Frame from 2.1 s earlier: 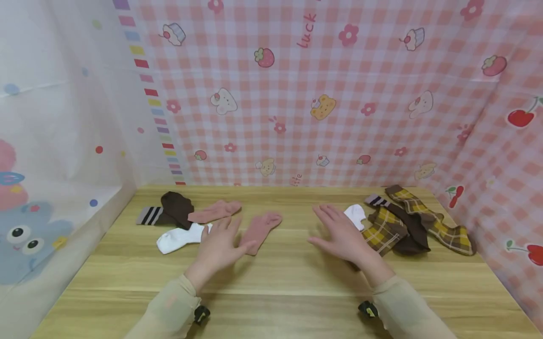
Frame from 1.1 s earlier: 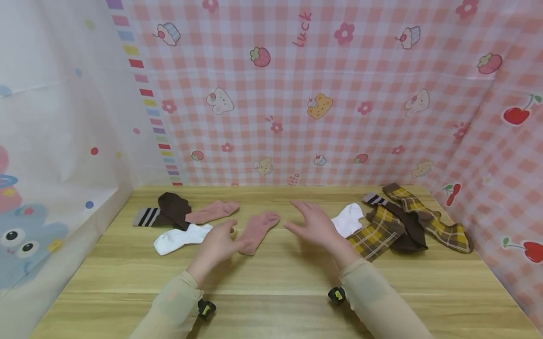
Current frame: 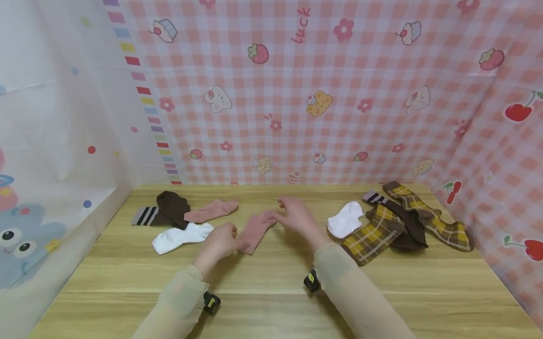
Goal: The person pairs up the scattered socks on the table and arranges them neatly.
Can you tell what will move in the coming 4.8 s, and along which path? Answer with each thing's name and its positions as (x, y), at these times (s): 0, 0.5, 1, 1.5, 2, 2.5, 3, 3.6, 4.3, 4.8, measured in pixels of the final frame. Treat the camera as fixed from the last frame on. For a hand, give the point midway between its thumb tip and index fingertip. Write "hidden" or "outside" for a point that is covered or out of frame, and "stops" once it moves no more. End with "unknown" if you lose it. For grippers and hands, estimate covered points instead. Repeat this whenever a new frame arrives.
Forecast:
pink sock: (255, 231) (256, 230) (256, 231) (256, 231) (259, 229) (267, 215) (273, 203) (282, 203) (287, 214) (288, 218)
left hand: (242, 234) (242, 237) (242, 238) (241, 243) (243, 234) (247, 214) (248, 200) (258, 198) (266, 206) (266, 209)
right hand: (273, 205) (270, 206) (270, 211) (271, 215) (276, 213) (288, 206) (296, 201) (306, 202) (309, 211) (311, 214)

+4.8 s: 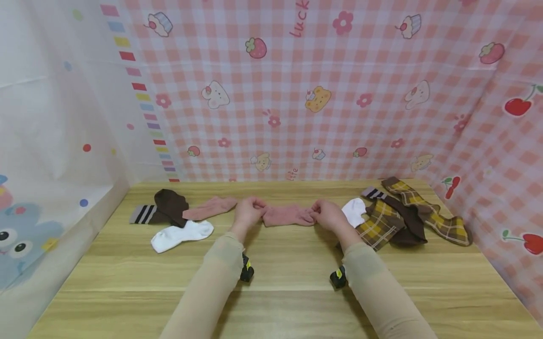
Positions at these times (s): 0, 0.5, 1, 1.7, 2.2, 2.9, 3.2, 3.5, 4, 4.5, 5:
pink sock: (288, 216) (287, 216) (300, 215) stops
pink sock: (210, 207) (210, 207) (210, 207) (210, 207) (210, 207) (210, 207) (213, 209) (213, 209) (215, 209) (229, 214) (240, 228)
left hand: (265, 206) (263, 208) (253, 201) (231, 196) (216, 199) (203, 209) (203, 216) (203, 215) (203, 214) (213, 210) (221, 225)
right hand: (310, 210) (309, 209) (306, 205) (294, 205) (286, 207) (274, 210) (267, 212) (263, 213) stops

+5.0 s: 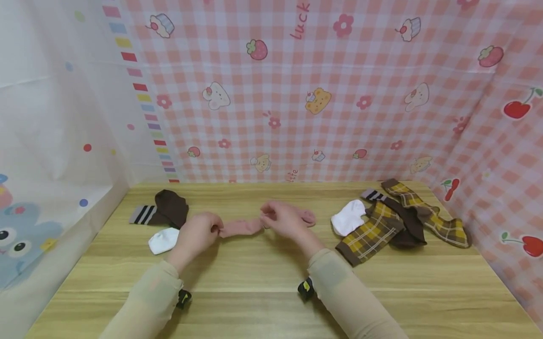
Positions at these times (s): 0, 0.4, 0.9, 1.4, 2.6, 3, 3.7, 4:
pink sock: (240, 228) (240, 232) (235, 233) (236, 233) (239, 230) (247, 220) (264, 213) (272, 212)
left hand: (221, 226) (222, 226) (213, 221) (214, 227) (217, 221) (224, 213) (238, 207) (246, 204)
right hand: (260, 212) (259, 216) (260, 219) (259, 223) (258, 223) (270, 213) (288, 206) (296, 206)

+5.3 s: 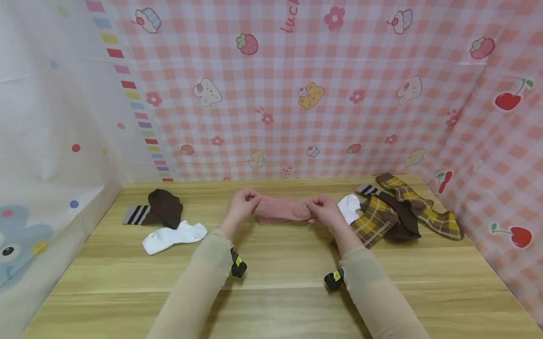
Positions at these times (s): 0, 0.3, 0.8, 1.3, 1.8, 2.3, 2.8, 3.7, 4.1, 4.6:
pink sock: (283, 209) (283, 210) (283, 212) (283, 212) (280, 211) (283, 212) (283, 212) (280, 196) stops
left hand: (260, 198) (259, 199) (260, 201) (257, 199) (263, 215) (269, 222) (274, 230) (270, 206) (270, 204) (267, 214)
right hand: (304, 202) (304, 204) (305, 205) (308, 201) (292, 211) (294, 220) (294, 220) (286, 203) (286, 200) (297, 195)

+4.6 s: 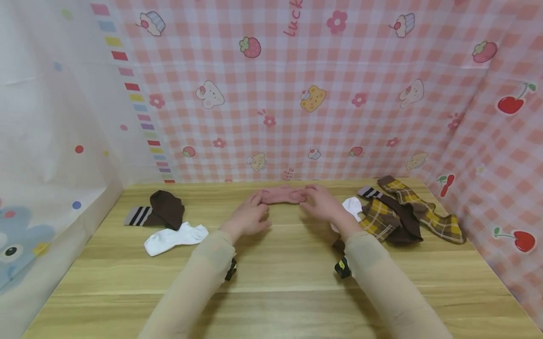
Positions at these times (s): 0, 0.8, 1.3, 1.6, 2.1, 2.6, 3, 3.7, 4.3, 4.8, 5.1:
white ankle sock: (351, 208) (351, 208) (351, 208) (344, 216) (334, 217) (325, 222) stops
left hand: (269, 216) (280, 208) (281, 219) (283, 222) (284, 224) (293, 227) (305, 233) (307, 237) (303, 236) stops
right hand: (298, 197) (330, 191) (347, 200) (349, 209) (336, 217) (327, 221) (322, 225) (321, 227) (328, 214) (333, 217) (332, 218)

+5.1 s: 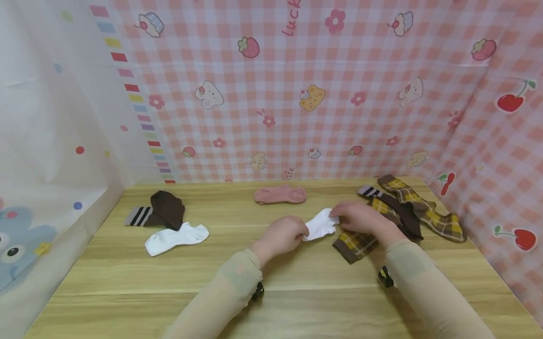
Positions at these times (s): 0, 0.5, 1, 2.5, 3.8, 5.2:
white ankle sock: (320, 224) (317, 224) (310, 213) (287, 215) (279, 216) (271, 216)
left hand: (302, 233) (296, 224) (284, 212) (259, 211) (248, 209) (219, 210)
right hand: (332, 218) (332, 220) (331, 209) (307, 207) (302, 207) (275, 212)

